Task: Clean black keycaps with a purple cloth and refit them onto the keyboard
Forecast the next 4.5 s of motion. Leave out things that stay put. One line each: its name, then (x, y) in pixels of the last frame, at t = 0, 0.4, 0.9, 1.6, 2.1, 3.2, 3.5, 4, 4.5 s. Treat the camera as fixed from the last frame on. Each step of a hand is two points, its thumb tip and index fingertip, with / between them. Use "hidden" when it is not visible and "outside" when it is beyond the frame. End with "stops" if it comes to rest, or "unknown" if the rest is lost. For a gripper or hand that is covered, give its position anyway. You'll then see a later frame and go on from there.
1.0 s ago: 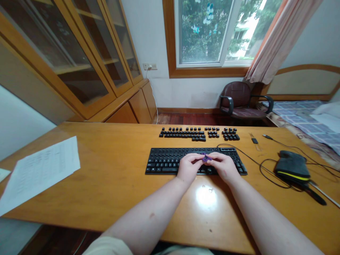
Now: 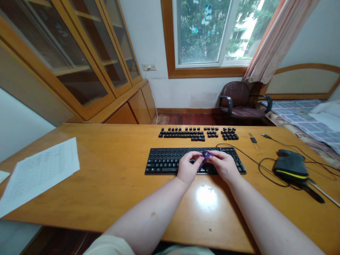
purple cloth: (206, 157) (207, 160) (206, 158) (215, 154) stops
black keycap: (206, 154) (205, 158) (191, 150) (189, 157) (189, 161) (189, 162) hidden hidden hidden
left hand: (202, 158)/(202, 156) (207, 163)/(208, 155) (193, 152)/(192, 147) (189, 159)/(190, 156) (190, 161)/(191, 160) (188, 159)/(189, 159) (191, 145)/(192, 145) (193, 139)/(193, 139) (193, 140)/(193, 138)
right hand: (209, 157)/(207, 152) (208, 160)/(207, 155) (217, 151)/(216, 147) (225, 146)/(225, 144) stops

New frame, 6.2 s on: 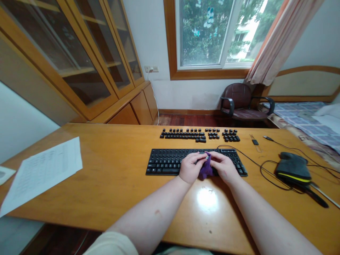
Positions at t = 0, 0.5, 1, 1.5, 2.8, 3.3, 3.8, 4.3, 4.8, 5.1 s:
purple cloth: (206, 166) (206, 168) (207, 167) (208, 167) (208, 165) (210, 158) stops
right hand: (208, 162)/(206, 155) (209, 162)/(210, 161) (209, 161)/(208, 158) (209, 162)/(208, 159) (209, 162)/(208, 155) (214, 157)/(214, 151) (210, 161)/(210, 157) stops

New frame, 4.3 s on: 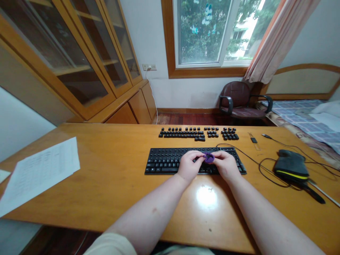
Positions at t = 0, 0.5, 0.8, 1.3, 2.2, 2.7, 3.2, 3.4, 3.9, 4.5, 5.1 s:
purple cloth: (209, 159) (209, 159) (209, 158) (209, 157) (209, 158) (207, 159) (207, 158) (209, 158) (212, 168) (210, 160) (214, 157)
black keycap: hidden hidden hidden hidden hidden (203, 154) (204, 154) (206, 154) (208, 156) (199, 150) (194, 156)
left hand: (204, 158)/(206, 157) (205, 160)/(208, 155) (203, 158)/(205, 156) (205, 158)/(207, 155) (205, 158)/(208, 156) (200, 156)/(201, 154) (201, 155)/(203, 155) (203, 156)/(204, 157) (207, 161)/(208, 157) (200, 152)/(199, 148) (194, 158)/(195, 156)
right hand: (208, 160)/(210, 156) (208, 160)/(209, 158) (209, 159)/(210, 156) (209, 159)/(210, 156) (208, 159)/(209, 156) (208, 159)/(208, 156) (207, 160)/(207, 155) (209, 158)/(209, 154) (211, 157)/(212, 155) (215, 152)/(216, 151) (219, 150)/(220, 147)

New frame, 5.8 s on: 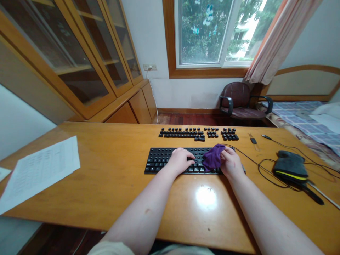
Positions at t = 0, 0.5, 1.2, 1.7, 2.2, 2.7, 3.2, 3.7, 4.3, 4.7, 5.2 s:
purple cloth: (214, 157) (213, 157) (213, 158) (213, 158) (213, 157) (213, 157) (213, 157) (213, 157) (212, 158) (209, 163) (207, 165)
black keycap: (196, 140) (196, 140) (196, 140) (196, 140) (196, 140) (196, 140) (196, 140) (197, 138) (207, 151) stops
left hand: (194, 162)/(195, 159) (195, 162)/(195, 159) (194, 160)/(195, 159) (194, 161)/(195, 159) (194, 162)/(194, 160) (192, 152)/(192, 150) (196, 140)/(197, 139) (196, 142)/(196, 140) (204, 157)/(205, 153) (205, 158)/(208, 153) (205, 158)/(206, 148)
right hand: (218, 150)/(220, 148) (218, 150)/(219, 149) (218, 150)/(219, 148) (218, 150)/(219, 148) (218, 150)/(218, 149) (219, 149)/(219, 148) (219, 150)/(219, 147) (219, 150)/(219, 148) (214, 153)/(214, 149) (208, 160)/(208, 156) (209, 158)/(210, 157)

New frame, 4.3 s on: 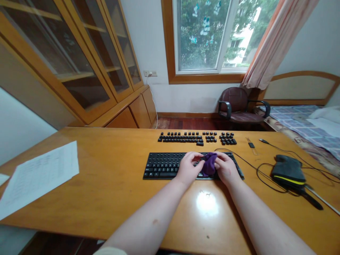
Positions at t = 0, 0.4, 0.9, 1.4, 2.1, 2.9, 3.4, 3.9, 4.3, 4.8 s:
purple cloth: (210, 164) (207, 168) (205, 170) (204, 169) (206, 167) (206, 169) (208, 169) (208, 167) (206, 171) (205, 170)
left hand: (202, 162)/(203, 158) (203, 163)/(206, 158) (204, 164)/(204, 154) (202, 162)/(203, 155) (202, 161)/(207, 158) (203, 163)/(204, 160) (207, 166)/(208, 158) (206, 166)/(210, 160) (207, 167)/(209, 161) (205, 164)/(206, 160)
right hand: (212, 158)/(212, 154) (206, 165)/(206, 161) (207, 163)/(208, 162) (207, 165)/(207, 158) (208, 162)/(207, 158) (208, 165)/(209, 161) (209, 161)/(209, 159) (210, 161)/(209, 158) (208, 163)/(207, 160) (207, 164)/(207, 162)

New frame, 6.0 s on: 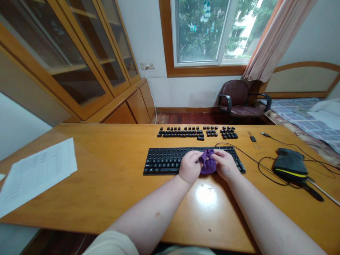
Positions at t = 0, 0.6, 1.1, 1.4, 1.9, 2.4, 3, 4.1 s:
purple cloth: (208, 161) (207, 163) (208, 163) (208, 160) (220, 150) stops
black keycap: hidden (208, 153) (204, 153) (199, 150) (195, 152) (195, 158) stops
left hand: (203, 157)/(206, 155) (206, 157)/(206, 152) (203, 156)/(203, 151) (200, 154)/(199, 150) (197, 155)/(199, 152) (197, 161)/(199, 159) (196, 162)/(196, 160) (197, 162)/(196, 160)
right hand: (210, 155)/(210, 152) (209, 156)/(207, 151) (210, 154)/(209, 151) (213, 151)/(213, 149) (227, 144)/(227, 142) stops

